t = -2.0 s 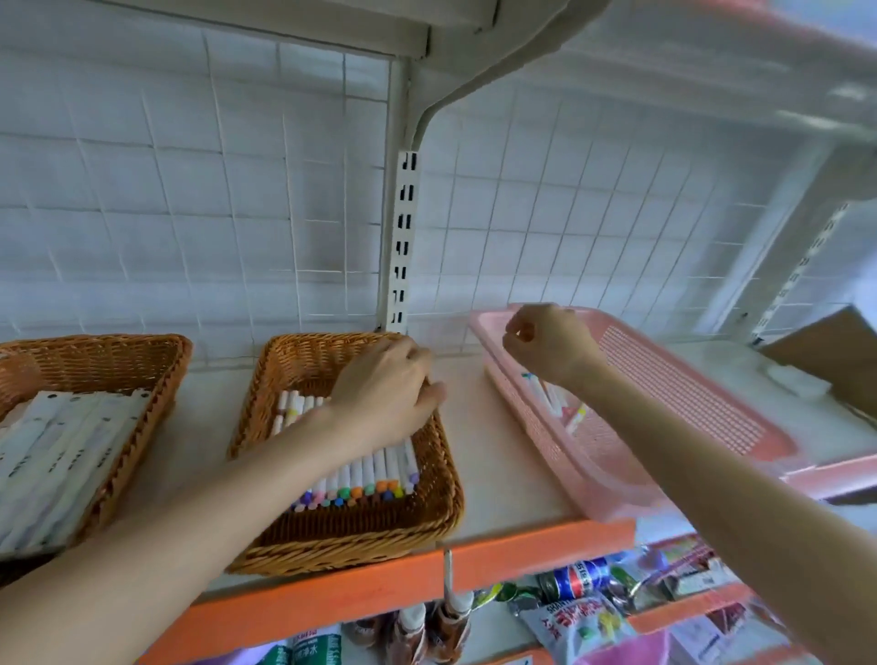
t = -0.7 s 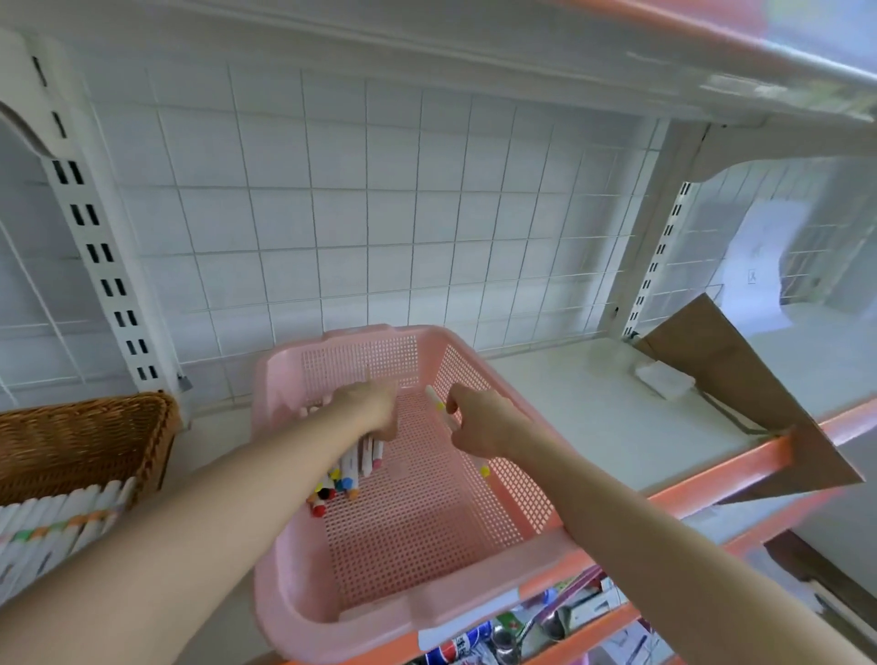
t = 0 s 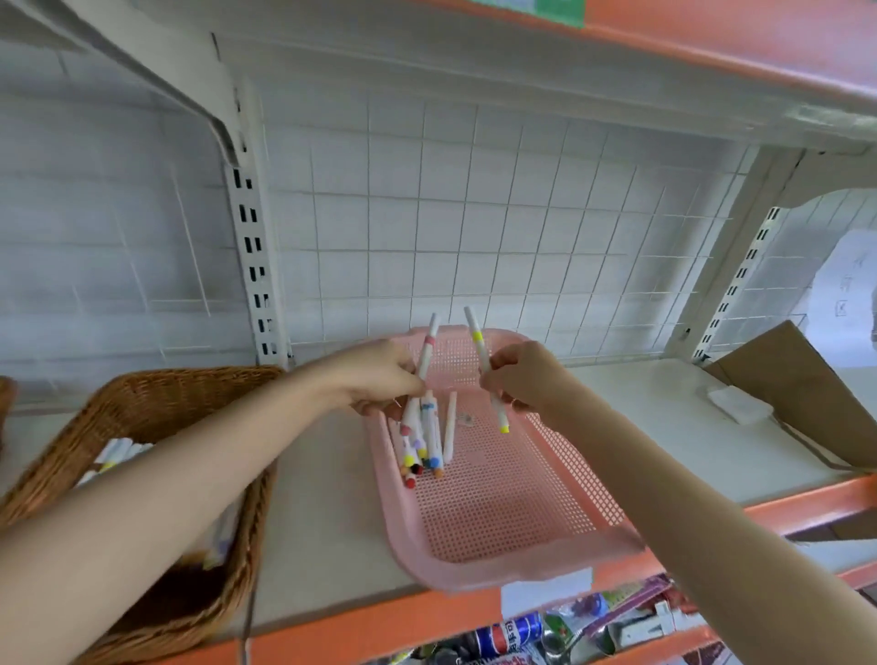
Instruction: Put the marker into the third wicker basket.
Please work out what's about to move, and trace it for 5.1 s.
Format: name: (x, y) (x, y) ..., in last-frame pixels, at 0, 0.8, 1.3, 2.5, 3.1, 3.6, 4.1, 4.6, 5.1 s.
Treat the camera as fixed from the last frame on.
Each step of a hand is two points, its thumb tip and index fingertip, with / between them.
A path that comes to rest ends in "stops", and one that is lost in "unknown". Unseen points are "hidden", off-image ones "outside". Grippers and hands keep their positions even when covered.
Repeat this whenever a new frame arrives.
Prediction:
white marker with yellow band: (486, 370) (95, 488) (14, 530) hidden hidden hidden hidden hidden hidden
white marker with pink band: (421, 373) (50, 467) (9, 485) hidden (103, 505) stops
plain white marker: (449, 428) (449, 428) (449, 428) (449, 428) (449, 428) (449, 428) (449, 428) (469, 431) (518, 411)
left hand: (417, 387)/(417, 397) (64, 482)/(24, 498) (28, 497)/outside (116, 497)/(105, 489) (88, 571)/(147, 491) (91, 566)/(149, 492) (339, 411)/(356, 383) (405, 395)/(407, 391) (469, 449)/(445, 437)
right hand: (486, 383)/(484, 386) (182, 467)/(170, 481) (108, 503)/(104, 518) (172, 501)/(196, 467) (171, 500)/(191, 467) (168, 491)/(178, 463) (445, 393)/(439, 386) (463, 438)/(461, 433) (521, 415)/(514, 411)

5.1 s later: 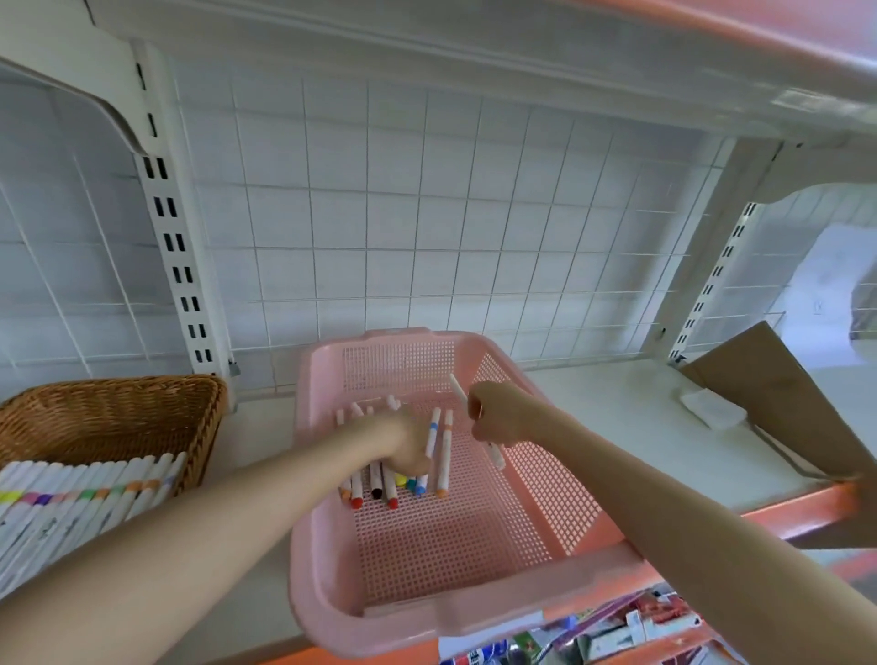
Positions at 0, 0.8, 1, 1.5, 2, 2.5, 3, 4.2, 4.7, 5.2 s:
plain white marker: (477, 421) (464, 376) (393, 362) (105, 459) (1, 542) hidden hidden hidden hidden hidden
white marker with blue band: (429, 450) (409, 389) (347, 369) (68, 432) outside (36, 497) hidden hidden (37, 529) (37, 529)
white marker with orange band: (445, 452) (490, 457) (488, 456) (488, 456) (488, 456) (488, 456) (488, 456) (488, 456) (499, 477) (478, 464)
left hand: (425, 462)/(402, 448) (403, 407)/(399, 417) (336, 388)/(335, 397) (12, 465)/outside outside outside (23, 527)/(1, 545) (109, 529)/(162, 448) (378, 435)/(377, 423) (414, 447)/(397, 448)
right hand: (479, 425)/(473, 421) (468, 398)/(461, 394) (398, 378)/(395, 381) (115, 457)/(98, 468) (9, 534)/(5, 546) (75, 505)/(98, 474) (92, 542)/(125, 501) (186, 466)/(210, 410) (475, 459)/(483, 473) (488, 476)/(476, 446)

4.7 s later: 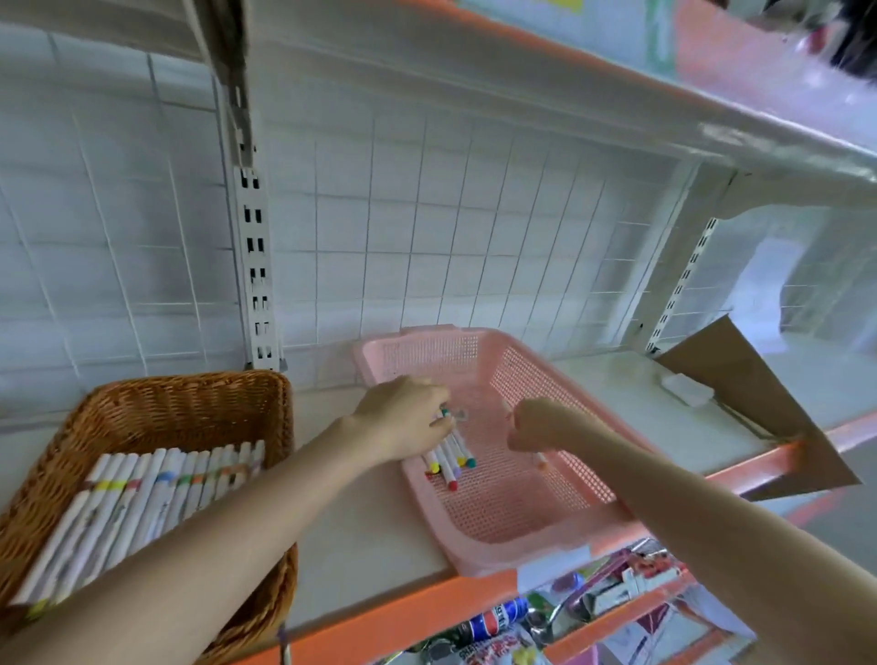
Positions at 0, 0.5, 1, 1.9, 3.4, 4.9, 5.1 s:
white marker with orange band: (536, 450) (512, 442) (517, 395) (368, 369) (156, 537) stops
white marker with teal band: (458, 436) (458, 436) (468, 434) (292, 372) (165, 502) (181, 509) (181, 509)
left hand: (452, 413)/(442, 405) (465, 427)/(453, 428) (475, 443)/(462, 446) (304, 404)/(299, 405) (167, 529)/(140, 527) (108, 609)/(163, 498) (112, 599)/(157, 505)
right hand: (522, 433)/(530, 444) (530, 448)/(511, 426) (529, 415)/(530, 418) (374, 382)/(376, 388) (224, 533)/(242, 494) (221, 526)/(239, 500) (221, 526)/(236, 499)

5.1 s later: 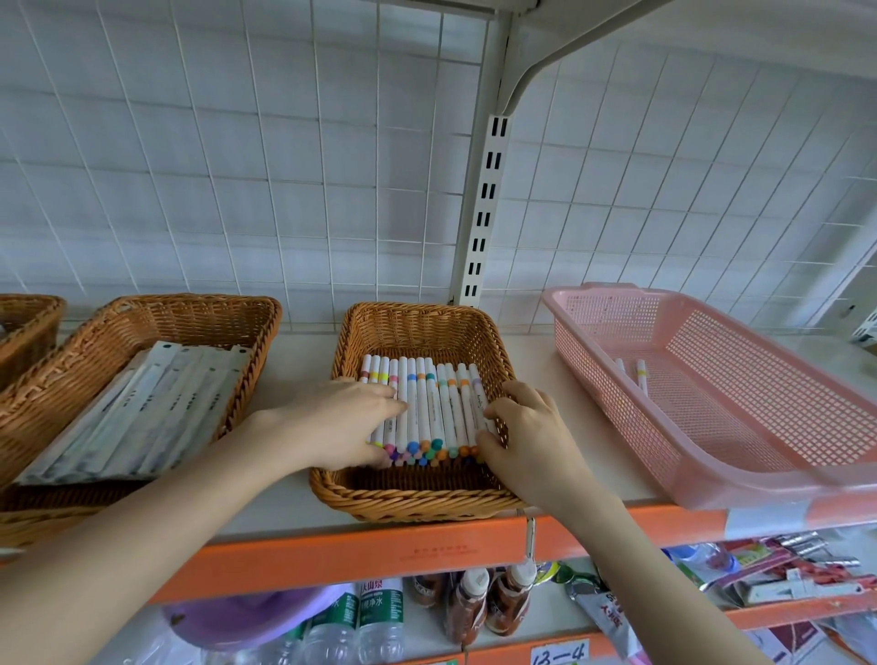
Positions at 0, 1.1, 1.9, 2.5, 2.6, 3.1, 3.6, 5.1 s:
white marker with yellow band: (643, 378) (643, 378) (711, 404) (730, 372) (734, 353) (640, 320) (493, 370) (482, 411)
white marker with lavender band: hidden hidden (641, 394) (663, 370) (669, 346) (570, 317) (416, 361) (469, 407)
left hand: (400, 455)/(414, 397) (576, 356)/(575, 321) (647, 368)/(631, 371) (652, 375)/(655, 381) (657, 358)/(662, 363) (568, 327)/(569, 336) (422, 367)/(410, 377) (464, 390)/(454, 373)
right hand: (480, 416)/(479, 401) (652, 331)/(649, 303) (728, 408)/(688, 394) (735, 382)/(722, 379) (736, 365)/(731, 369) (633, 311)/(642, 319) (493, 370)/(489, 376) (491, 409)/(489, 395)

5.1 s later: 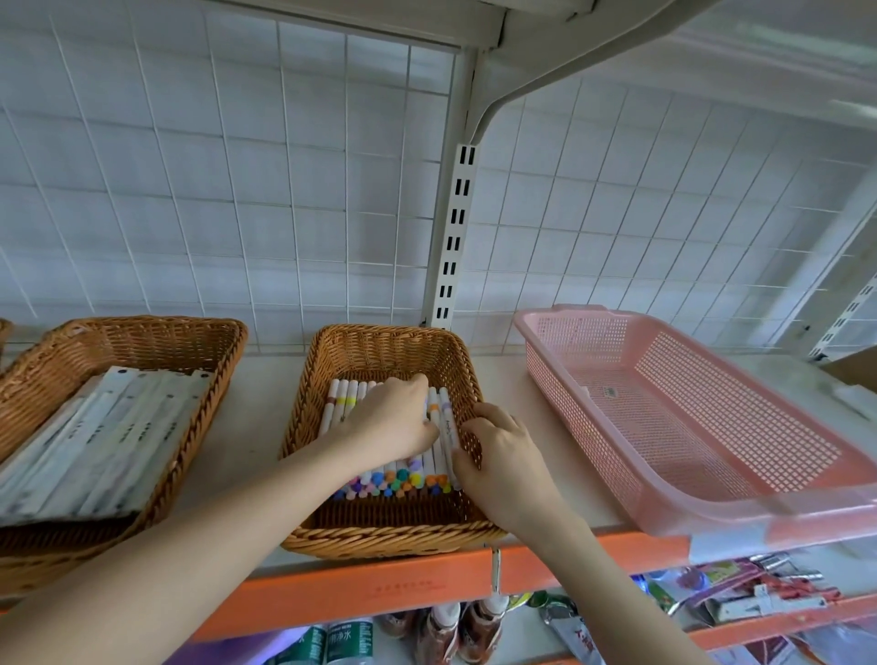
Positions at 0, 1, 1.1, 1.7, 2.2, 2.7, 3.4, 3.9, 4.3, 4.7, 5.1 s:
white marker with red band: hidden hidden hidden hidden hidden (600, 426) (698, 432) (703, 420) (689, 385) (646, 338) (516, 361)
white marker with black band: hidden hidden hidden hidden hidden (578, 410) (578, 410) (595, 409) (636, 354) (578, 333) (428, 362)
left hand: (431, 416)/(423, 398) (443, 479)/(452, 418) (444, 481)/(451, 417) (450, 481)/(440, 426) (499, 416)/(496, 369) (591, 366)/(574, 358) (602, 402)/(586, 399) (604, 409)/(578, 410) (631, 362)/(632, 373) (576, 337)/(576, 350) (429, 367)/(424, 385)
right hand: (458, 436)/(456, 421) (461, 436)/(457, 419) (462, 436)/(458, 418) (462, 437)/(459, 424) (542, 364)/(542, 324) (598, 419)/(579, 415) (693, 425)/(699, 431) (693, 415)/(703, 418) (689, 391)/(679, 380) (641, 345)/(637, 343) (516, 363)/(510, 362)

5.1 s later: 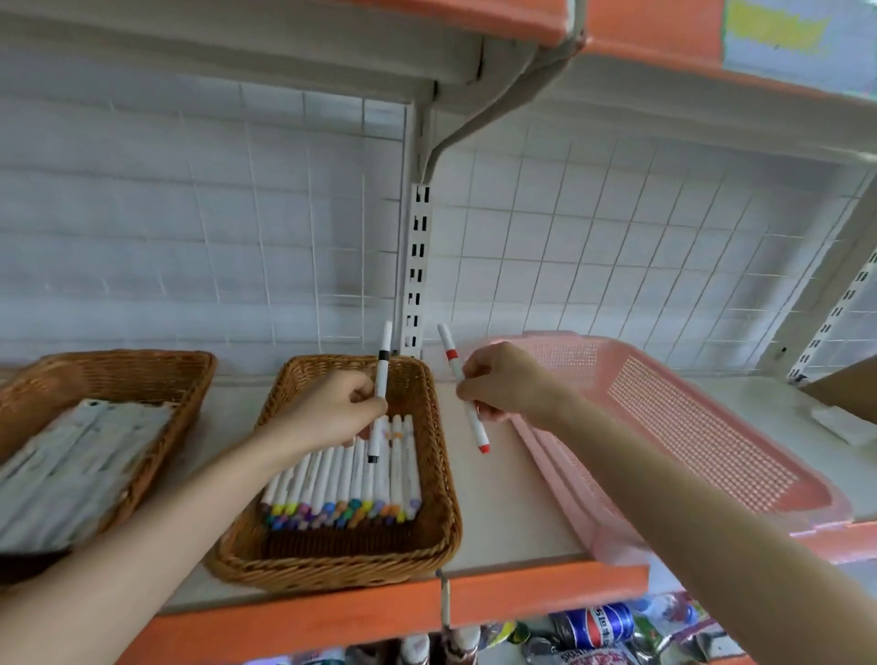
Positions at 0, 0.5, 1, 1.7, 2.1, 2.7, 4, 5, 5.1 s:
white marker with red band: (465, 389) (392, 442) (392, 463) hidden hidden (390, 441) stops
white marker with black band: (380, 392) (321, 431) (323, 434) (385, 438) (403, 473) (405, 441) stops
white marker with yellow band: (546, 442) (546, 442) (546, 442) (546, 442) (546, 442) (546, 442) (546, 442) (620, 445) (624, 438)
left hand: (382, 397)/(375, 414) (322, 435)/(314, 451) (323, 440)/(308, 456) (388, 435)/(376, 453) (406, 449)/(390, 457) (412, 498)/(424, 447) (547, 400)/(545, 382) (560, 410)/(547, 412) (562, 421)/(546, 423)
right hand: (466, 391)/(461, 391) (391, 437)/(390, 451) (391, 442)/(389, 455) (407, 487)/(417, 478) (407, 497)/(419, 481) (410, 499)/(417, 490) (622, 420)/(616, 395) (632, 448)/(636, 445) (636, 441)/(639, 444)

